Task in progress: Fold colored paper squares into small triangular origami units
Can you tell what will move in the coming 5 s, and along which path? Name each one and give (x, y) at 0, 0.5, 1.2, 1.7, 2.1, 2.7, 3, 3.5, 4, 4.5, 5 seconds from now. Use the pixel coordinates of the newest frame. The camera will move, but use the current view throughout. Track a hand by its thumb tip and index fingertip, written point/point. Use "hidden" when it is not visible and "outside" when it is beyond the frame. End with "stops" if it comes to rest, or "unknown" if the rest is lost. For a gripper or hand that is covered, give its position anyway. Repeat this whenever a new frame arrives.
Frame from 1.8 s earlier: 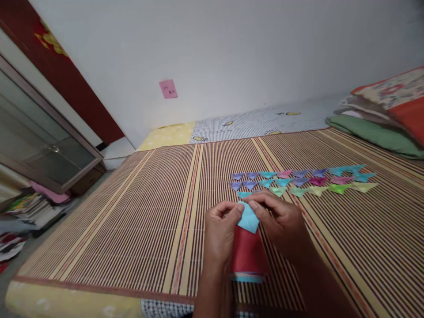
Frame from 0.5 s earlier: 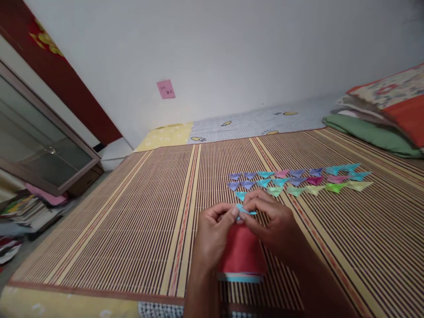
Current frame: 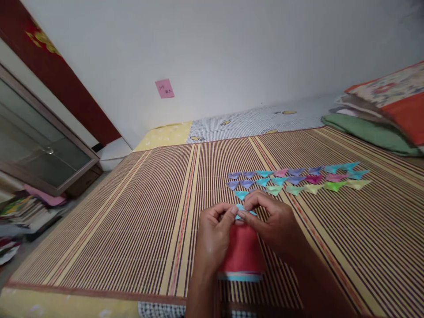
light blue folded paper: (243, 212) (244, 213) (242, 210) (241, 204) (243, 205) (250, 212) (251, 207) (248, 207) (246, 206) (229, 202) (235, 204)
left hand: (240, 205)/(246, 213) (243, 207)/(248, 215) (237, 205)/(244, 211) (251, 207)/(244, 215) (243, 204)/(249, 221) (240, 202)/(245, 219) (253, 212)/(249, 210) (251, 208)/(251, 208) (245, 203)/(251, 210) (231, 206)/(231, 193) (231, 206)/(237, 194)
right hand: (242, 208)/(248, 215) (242, 205)/(244, 204) (247, 210)/(251, 225) (244, 201)/(246, 209) (244, 202)/(249, 213) (248, 199)/(251, 214) (254, 193)/(251, 199) (251, 193)/(245, 198) (251, 193)/(246, 200) (238, 201)/(241, 192) (246, 202)/(238, 203)

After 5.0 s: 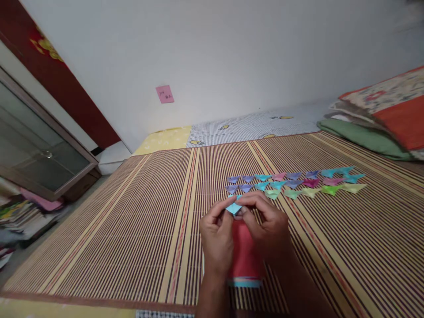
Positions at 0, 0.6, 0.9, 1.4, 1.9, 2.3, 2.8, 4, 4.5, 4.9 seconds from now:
light blue folded paper: (234, 208) (237, 207) (240, 207) (246, 214) (236, 208) (237, 211) (235, 210) (233, 208) (234, 206) (235, 211)
left hand: (230, 210)/(236, 198) (239, 206)/(227, 190) (248, 209)/(244, 218) (242, 212)/(238, 208) (236, 211)/(235, 204) (235, 211)/(237, 209) (233, 205)/(234, 206) (233, 207)/(227, 199) (236, 207)/(234, 204) (232, 204)/(233, 210)
right hand: (245, 206)/(238, 207) (243, 202)/(241, 205) (244, 202)/(242, 205) (244, 203)/(246, 211) (248, 207)/(240, 202) (242, 211)/(242, 212) (238, 206)/(240, 210) (238, 203)/(243, 203) (239, 203)/(240, 207) (238, 206)/(239, 211)

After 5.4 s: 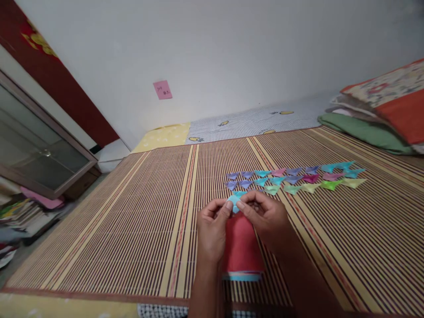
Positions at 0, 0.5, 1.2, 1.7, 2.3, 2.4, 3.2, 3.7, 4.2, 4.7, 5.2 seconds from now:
light blue folded paper: (234, 204) (226, 199) (242, 207) (235, 201) (234, 200) (234, 201) (234, 202) (233, 204) (235, 207) (227, 191) (242, 203)
left hand: (233, 201)/(233, 202) (225, 200)/(225, 199) (239, 212)/(241, 205) (232, 205)/(233, 205) (233, 204)/(230, 205) (233, 203)/(230, 205) (237, 203)/(230, 198) (234, 202)/(233, 212) (238, 206)/(237, 217) (232, 200)/(237, 206) (185, 197)/(185, 199)
right hand: (237, 202)/(239, 207) (228, 210)/(227, 212) (246, 199)/(246, 198) (241, 206)/(239, 208) (244, 201)/(238, 201) (243, 200)/(238, 201) (244, 201)/(241, 202) (235, 206)/(237, 213) (242, 202)/(245, 216) (241, 205)/(236, 209) (251, 196)/(250, 201)

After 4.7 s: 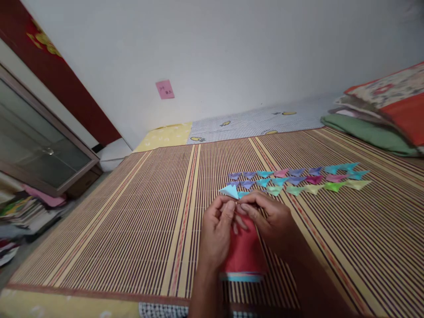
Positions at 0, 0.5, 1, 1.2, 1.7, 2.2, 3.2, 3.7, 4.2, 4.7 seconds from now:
light blue folded paper: (230, 191) (244, 203) (243, 204) (250, 206) (281, 273) hidden hidden hidden hidden hidden
left hand: (235, 200)/(240, 206) (188, 196)/(187, 198) (201, 195)/(202, 197) (203, 195)/(203, 197) (284, 293)/(271, 245) unknown
right hand: (244, 205)/(239, 209) (254, 197)/(252, 201) (246, 206)/(243, 206) (251, 203)/(251, 207) (290, 272)/(293, 279) unknown

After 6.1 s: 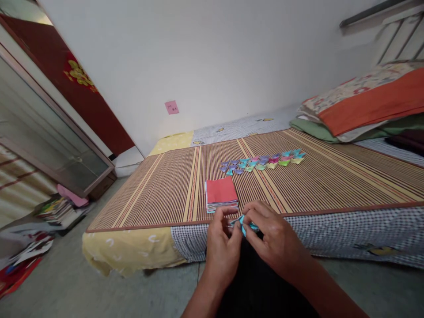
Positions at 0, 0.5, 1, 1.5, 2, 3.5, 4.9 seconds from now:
left hand: (239, 220)/(239, 213) (239, 228)/(245, 226) (237, 227)/(245, 228) (237, 225)/(242, 226) (236, 226)/(244, 227) (238, 222)/(239, 224) (237, 226)/(246, 227)
right hand: (248, 220)/(247, 230) (248, 223)/(245, 231) (249, 225)/(245, 229) (254, 219)/(249, 224) (251, 222)/(248, 229) (245, 220)/(241, 221) (246, 220)/(243, 222)

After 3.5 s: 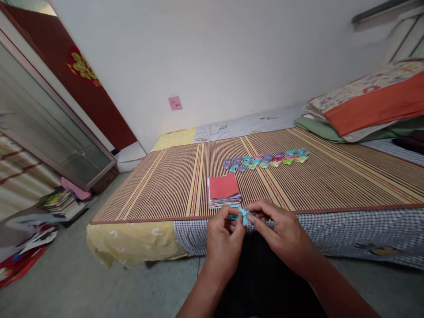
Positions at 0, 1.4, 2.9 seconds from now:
light blue folded paper: (242, 216) (247, 216) (265, 203)
left hand: (243, 217)/(244, 219) (241, 220)/(250, 222) (244, 264)/(246, 247)
right hand: (250, 215)/(246, 216) (250, 215)/(247, 217) (272, 199)/(274, 204)

